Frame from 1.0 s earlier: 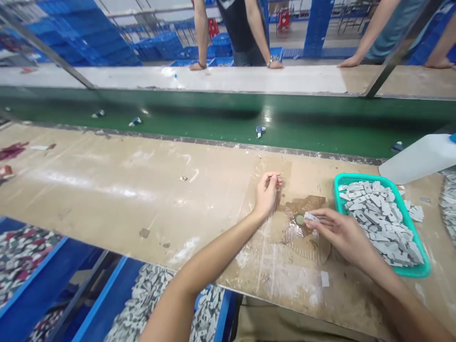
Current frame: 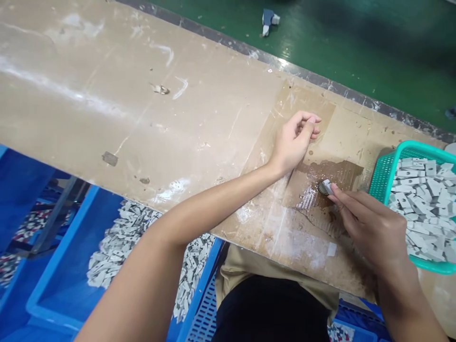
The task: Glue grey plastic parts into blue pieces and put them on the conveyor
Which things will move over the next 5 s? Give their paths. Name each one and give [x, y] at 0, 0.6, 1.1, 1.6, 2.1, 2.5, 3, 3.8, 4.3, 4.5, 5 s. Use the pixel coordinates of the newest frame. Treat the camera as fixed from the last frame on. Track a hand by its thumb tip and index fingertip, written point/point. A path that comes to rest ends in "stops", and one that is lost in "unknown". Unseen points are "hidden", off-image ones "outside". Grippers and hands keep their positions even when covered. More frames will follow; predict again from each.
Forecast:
blue plastic piece with grey ends: [451, 113] [451, 113] [451, 113] [451, 113] [451, 113] [365, 82] [316, 135] [322, 193] stops
small grey plastic part: [328, 187] [325, 185] [342, 183] [342, 183] [329, 183] [332, 181] [337, 186] [367, 195] [360, 192] stops
left hand: [316, 116]/[320, 123] [315, 118]/[320, 124] [315, 118]/[320, 123] [316, 119]/[319, 125] [382, 84]/[403, 85] [378, 84]/[390, 84] [366, 142]/[340, 136] [365, 216]/[361, 198] [350, 205]/[364, 188] [351, 203]/[361, 187] [355, 206]/[370, 194]
right hand: [335, 201]/[324, 185] [334, 205]/[327, 183] [345, 203]/[346, 183] [352, 205]/[342, 184] [342, 202]/[325, 183] [345, 199]/[328, 181] [352, 201]/[330, 186] [374, 214]/[402, 207] [371, 212]/[387, 202] stops

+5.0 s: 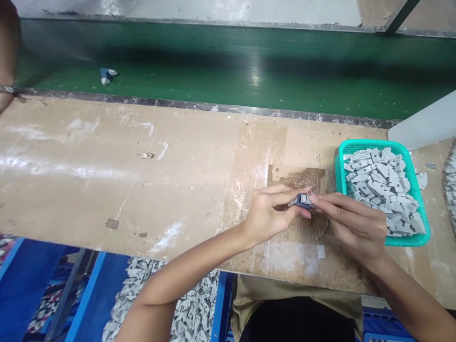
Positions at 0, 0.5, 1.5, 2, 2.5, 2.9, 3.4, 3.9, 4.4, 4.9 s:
blue plastic piece with grey ends: [301, 201] [306, 201] [301, 201] [303, 210] [304, 213] [304, 216] [279, 186] [266, 170] [271, 175] [256, 87]
small grey plastic part: [305, 199] [309, 199] [304, 198] [304, 209] [305, 213] [304, 216] hidden hidden hidden hidden
left hand: [310, 209]/[316, 196] [309, 208]/[318, 207] [306, 206]/[314, 209] [306, 211]/[324, 195] [312, 216]/[318, 198] [308, 217]/[325, 202] [281, 179]/[284, 176] [267, 164]/[272, 157] [273, 167]/[274, 163] [264, 84]/[261, 82]
right hand: [325, 209]/[314, 201] [327, 209]/[320, 203] [323, 210]/[308, 200] [313, 226]/[303, 211] [338, 244]/[320, 227] [332, 242]/[321, 228] [377, 221]/[424, 203] [358, 201]/[390, 190] [350, 184]/[346, 180] [357, 182]/[343, 175]

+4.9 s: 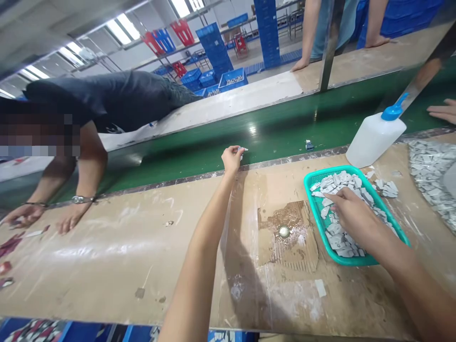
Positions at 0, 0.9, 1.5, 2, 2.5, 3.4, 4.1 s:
blue plastic piece with grey ends: [241, 151] [148, 180] stops
blue plastic piece with grey ends: [309, 145] [298, 147] [258, 183] [213, 251] [195, 255] [219, 244] [233, 232]
small grey plastic part: hidden [319, 200] [318, 211] [284, 227] [281, 228] [279, 232] [277, 228]
left hand: [243, 150]/[242, 149] [300, 154]/[303, 142] [262, 165]/[271, 165] [266, 221]/[265, 209] [260, 222]/[260, 210] [263, 219]/[265, 214] [267, 224]/[265, 218]
right hand: [333, 205]/[323, 200] [319, 205]/[308, 199] [317, 205]/[301, 201] [282, 234]/[283, 230] [286, 233]/[281, 224] [287, 239]/[279, 234] [289, 233]/[273, 226]

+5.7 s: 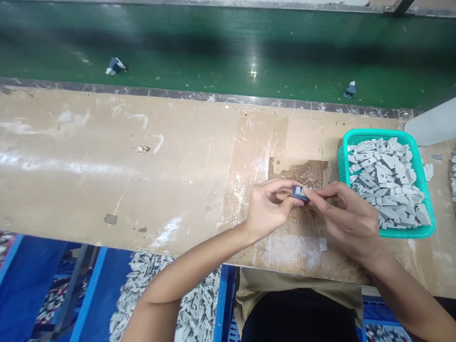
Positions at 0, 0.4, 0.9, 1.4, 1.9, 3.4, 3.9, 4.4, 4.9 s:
blue plastic piece with grey ends: [299, 194] [302, 192] [276, 174] [272, 78] [125, 65] stops
blue plastic piece with grey ends: [350, 90] [350, 90] [350, 90] [350, 90] [336, 66] [258, 173] [262, 171] [263, 172] [268, 171]
left hand: [304, 198]/[303, 191] [302, 194]/[304, 184] [278, 173]/[272, 165] [266, 81]/[264, 78] [305, 89]/[299, 81] [277, 159]/[279, 146] [282, 166]/[288, 146] [282, 165]/[285, 150] [287, 174]/[284, 163]
right hand: [324, 202]/[298, 193] [343, 198]/[377, 177] [400, 182]/outside [361, 172]/[346, 168] [364, 167]/[351, 173] [308, 194]/[303, 188] [303, 197]/[297, 192] [310, 196]/[296, 186] [313, 194]/[300, 184]

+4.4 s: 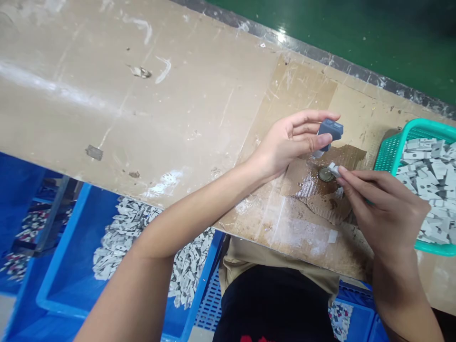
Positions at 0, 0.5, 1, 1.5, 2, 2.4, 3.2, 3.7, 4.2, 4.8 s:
blue plastic piece with grey ends: [330, 131] [354, 124] [368, 172] [368, 174] [371, 173] [317, 149] [335, 18] outside stops
small grey plastic part: [334, 169] [340, 169] [361, 177] [348, 174] [352, 167] hidden hidden hidden hidden hidden
small grey plastic part: hidden hidden hidden hidden hidden hidden hidden hidden [396, 187] [360, 177]
left hand: [329, 138]/[340, 120] [336, 149]/[334, 135] [338, 184]/[346, 174] [340, 185]/[349, 177] [348, 187]/[352, 165] [314, 151]/[313, 133] [341, 21]/[340, 9] [357, 49]/[360, 40] [406, 194]/[370, 179] [362, 177]/[370, 162]
right hand: [343, 185]/[336, 168] [350, 183]/[343, 167] [368, 190]/[391, 174] [358, 195]/[372, 177] [365, 193]/[365, 169] outside [393, 187]/[367, 187] [412, 184]/[384, 188] [426, 205]/[396, 204] [361, 186]/[349, 171]

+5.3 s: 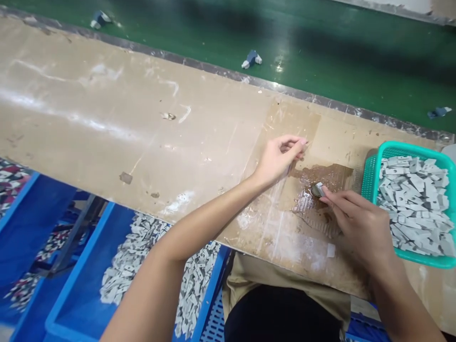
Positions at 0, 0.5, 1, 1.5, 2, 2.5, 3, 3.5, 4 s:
blue plastic piece with grey ends: [439, 112] [439, 112] [439, 112] [376, 104] [323, 108] [302, 164] [316, 196] stops
small grey plastic part: [320, 189] [317, 188] [328, 185] [325, 183] [328, 185] [356, 184] [350, 192] [343, 192] [341, 192]
left hand: [307, 141]/[308, 145] [307, 143]/[309, 147] [320, 120]/[321, 118] [404, 106]/[393, 97] [360, 99]/[356, 79] [331, 175]/[324, 151] [343, 209]/[331, 176] [344, 211]/[332, 179] [346, 212]/[333, 182]
right hand: [329, 201]/[316, 190] [326, 202]/[316, 190] [341, 199]/[327, 188] [335, 195]/[317, 186] [337, 197]/[320, 188] [364, 195]/[357, 179] [362, 206]/[365, 191] [359, 206]/[351, 192] [354, 205]/[348, 192]

